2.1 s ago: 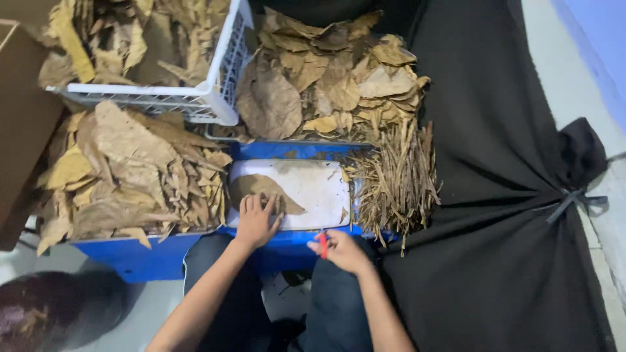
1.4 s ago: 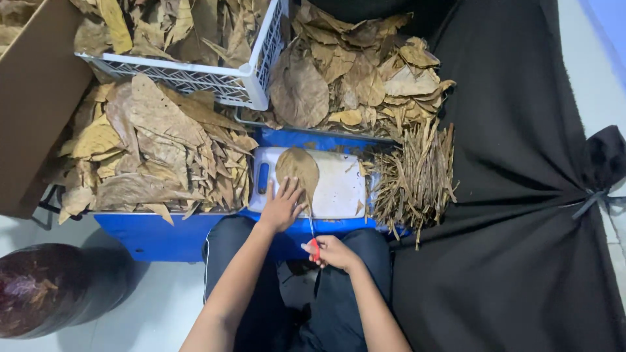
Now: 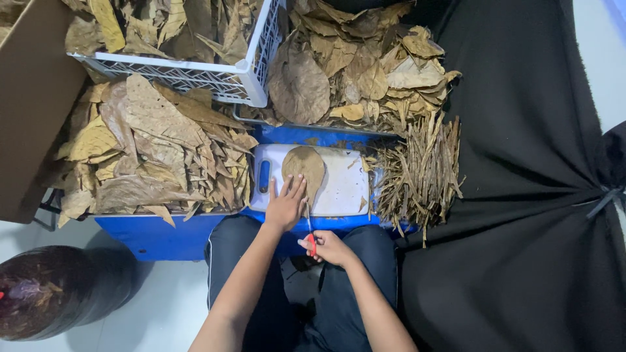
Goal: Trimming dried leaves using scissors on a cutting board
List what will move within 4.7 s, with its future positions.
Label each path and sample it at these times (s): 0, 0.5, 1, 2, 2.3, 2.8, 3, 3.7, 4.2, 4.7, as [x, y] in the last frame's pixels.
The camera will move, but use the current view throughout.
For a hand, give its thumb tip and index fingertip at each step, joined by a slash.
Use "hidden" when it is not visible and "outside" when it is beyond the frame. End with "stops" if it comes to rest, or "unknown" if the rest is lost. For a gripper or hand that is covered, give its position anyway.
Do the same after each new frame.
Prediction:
red-handled scissors: [311, 235] [312, 232] [314, 228] [314, 222] [314, 221] [315, 220] [312, 220] [316, 219] stops
right hand: [303, 244]/[305, 244] [304, 242]/[307, 244] [305, 240]/[312, 237] [304, 235]/[328, 202] [306, 234]/[328, 201] [304, 232]/[328, 200] [301, 232]/[327, 197] [306, 231]/[322, 200] [307, 231]/[322, 199] [307, 225]/[322, 195]

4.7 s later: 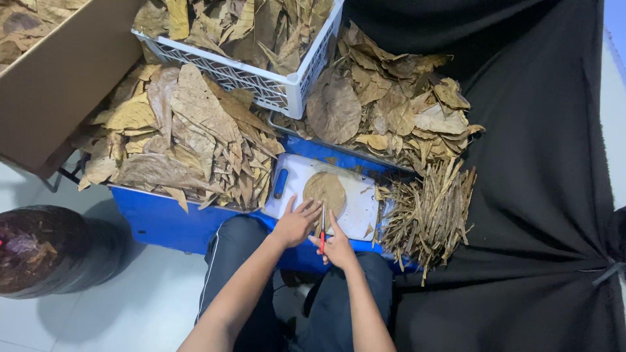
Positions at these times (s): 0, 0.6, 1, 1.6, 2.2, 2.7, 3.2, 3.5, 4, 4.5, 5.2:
right hand: [312, 240]/[330, 214] [311, 240]/[329, 215] [312, 237]/[329, 212] [312, 235]/[329, 210] [312, 236]/[328, 210] [314, 235]/[330, 209] [313, 229]/[325, 203] [317, 232]/[327, 206] [317, 226]/[326, 201] stops

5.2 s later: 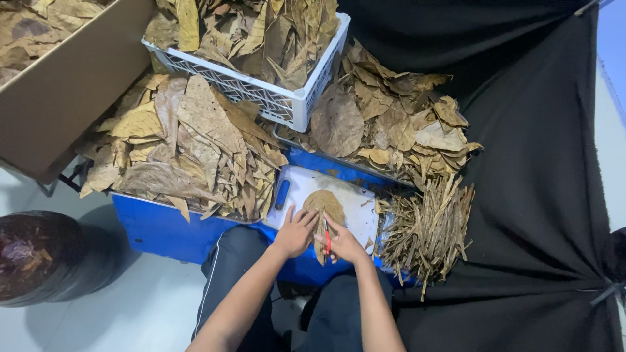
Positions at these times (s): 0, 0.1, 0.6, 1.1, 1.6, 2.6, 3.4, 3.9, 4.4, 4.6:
red-handled scissors: [327, 234] [327, 237] [326, 229] [326, 228] [325, 219] [338, 217] [320, 286] [318, 280] stops
right hand: [317, 240]/[324, 215] [317, 245]/[324, 219] [317, 234]/[323, 209] [318, 234]/[324, 209] [316, 225]/[324, 201] [327, 227]/[339, 203] [310, 294]/[320, 262] [308, 287]/[319, 257] stops

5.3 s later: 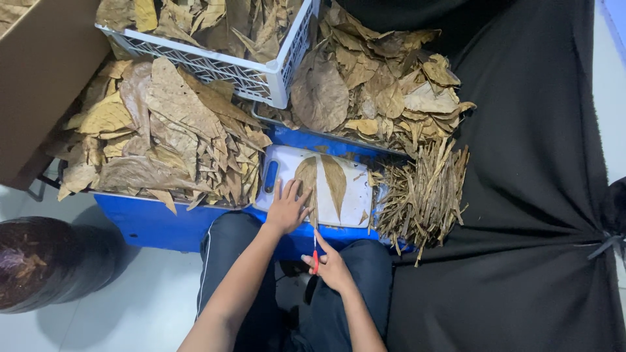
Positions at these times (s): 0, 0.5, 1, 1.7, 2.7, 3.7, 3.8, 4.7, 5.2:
red-handled scissors: [315, 252] [317, 247] [316, 243] [317, 239] [317, 235] stops
right hand: [305, 261]/[315, 231] [304, 256]/[313, 229] [305, 250]/[316, 225] [305, 246]/[316, 221] [305, 244]/[316, 218] [303, 244]/[315, 220] [303, 245]/[315, 220] [302, 242]/[314, 216] [301, 241]/[313, 215]

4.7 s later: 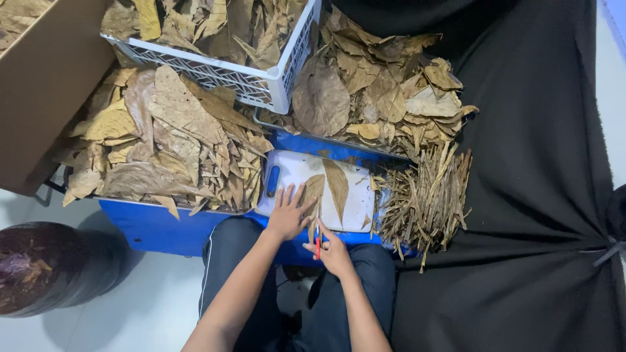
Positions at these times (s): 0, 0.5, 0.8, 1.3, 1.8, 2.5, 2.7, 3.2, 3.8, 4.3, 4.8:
red-handled scissors: [318, 240] [317, 239] [318, 234] [317, 235] [318, 234] [320, 235] [321, 233] [318, 231] stops
right hand: [305, 247]/[317, 221] [303, 246]/[316, 220] [305, 242]/[317, 216] [305, 243]/[317, 218] [306, 242]/[317, 217] [308, 241]/[319, 215] [308, 237]/[320, 212] [306, 236]/[319, 211] [306, 237]/[318, 213] [306, 235]/[320, 211] [307, 232]/[320, 208]

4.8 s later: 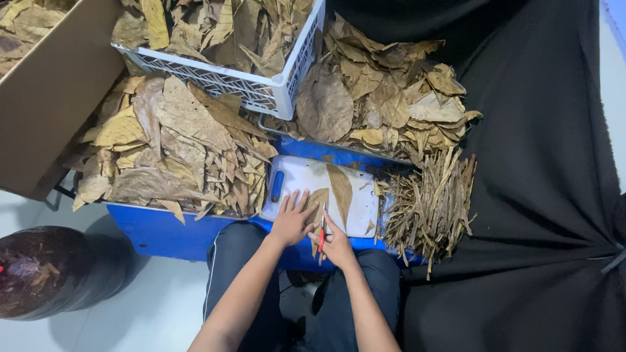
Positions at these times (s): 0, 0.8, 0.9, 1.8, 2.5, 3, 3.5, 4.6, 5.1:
red-handled scissors: [322, 231] [323, 228] [324, 227] [325, 223] [325, 225] [326, 212] [327, 201] [355, 215] [360, 206]
right hand: [310, 237]/[324, 212] [311, 233]/[324, 209] [311, 232]/[324, 208] [314, 229]/[324, 203] [314, 233]/[325, 207] [317, 220]/[323, 195] [318, 206]/[326, 183] [344, 220]/[360, 195] [359, 213]/[360, 191]

